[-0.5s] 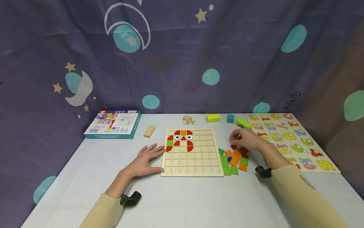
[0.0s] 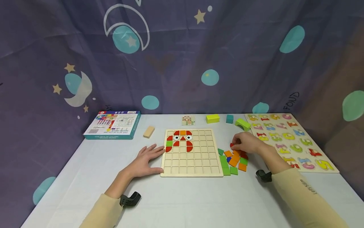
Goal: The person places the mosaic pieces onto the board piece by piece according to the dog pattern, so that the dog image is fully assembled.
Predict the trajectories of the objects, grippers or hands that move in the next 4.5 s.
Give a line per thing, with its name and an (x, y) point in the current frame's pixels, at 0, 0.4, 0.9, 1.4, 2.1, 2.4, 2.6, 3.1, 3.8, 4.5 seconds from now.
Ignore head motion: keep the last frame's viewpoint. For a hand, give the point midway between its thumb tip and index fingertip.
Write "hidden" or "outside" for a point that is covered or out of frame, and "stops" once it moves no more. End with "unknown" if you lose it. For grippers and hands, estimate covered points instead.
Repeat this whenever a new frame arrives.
red quarter-circle tile: (233, 146) (229, 145) (213, 142) (187, 145) (176, 149) stops
right hand: (237, 148) (234, 147) (218, 141) (192, 144) (180, 148) (179, 149) (180, 149) (179, 150) (189, 142) (227, 142)

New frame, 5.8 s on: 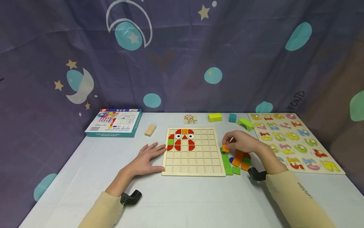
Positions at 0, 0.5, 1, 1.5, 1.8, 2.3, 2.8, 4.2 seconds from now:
orange square tile: (226, 148) (200, 143) (185, 144) (184, 146) stops
right hand: (229, 147) (205, 141) (189, 143) (189, 144) (188, 146) (192, 143) (223, 136) (245, 140)

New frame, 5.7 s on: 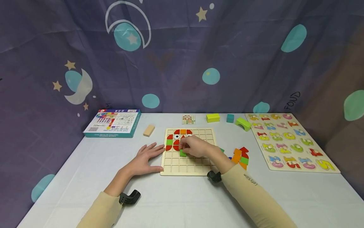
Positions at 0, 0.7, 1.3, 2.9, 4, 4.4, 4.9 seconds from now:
green square tile: (223, 158) (223, 158) (223, 158) (213, 153) (183, 162) stops
right hand: (186, 152) (195, 148) (224, 153) (217, 152) (187, 162) (198, 158) (225, 162)

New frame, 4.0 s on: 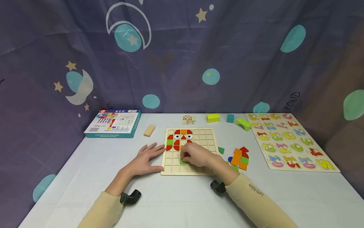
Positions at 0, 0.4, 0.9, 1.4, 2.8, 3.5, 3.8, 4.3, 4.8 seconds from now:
green square tile: (227, 171) (227, 171) (227, 171) (227, 169) (199, 158) (184, 166) stops
right hand: (187, 162) (198, 158) (225, 161) (229, 168) (202, 158) (186, 167) (187, 171) (202, 159) (226, 151)

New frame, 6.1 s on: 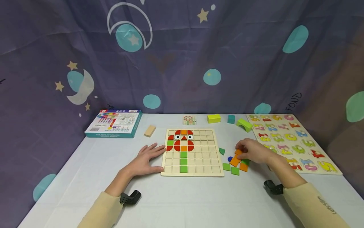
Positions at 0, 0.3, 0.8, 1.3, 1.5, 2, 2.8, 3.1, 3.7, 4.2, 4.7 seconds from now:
orange square tile: (238, 153) (238, 153) (239, 153) (223, 153) (213, 151) (194, 153) (192, 155) stops
right hand: (241, 155) (242, 155) (242, 153) (227, 150) (217, 149) (197, 152) (195, 155) (205, 152) (236, 156) (239, 162) (239, 157)

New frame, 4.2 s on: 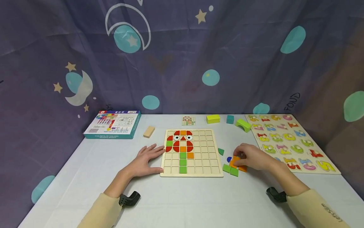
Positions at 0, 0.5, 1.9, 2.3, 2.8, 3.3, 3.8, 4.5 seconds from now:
orange square tile: (236, 159) (235, 158) (191, 159) (190, 162) stops
right hand: (238, 162) (238, 157) (193, 158) (193, 161) (193, 163) (193, 163) (193, 164) (220, 155)

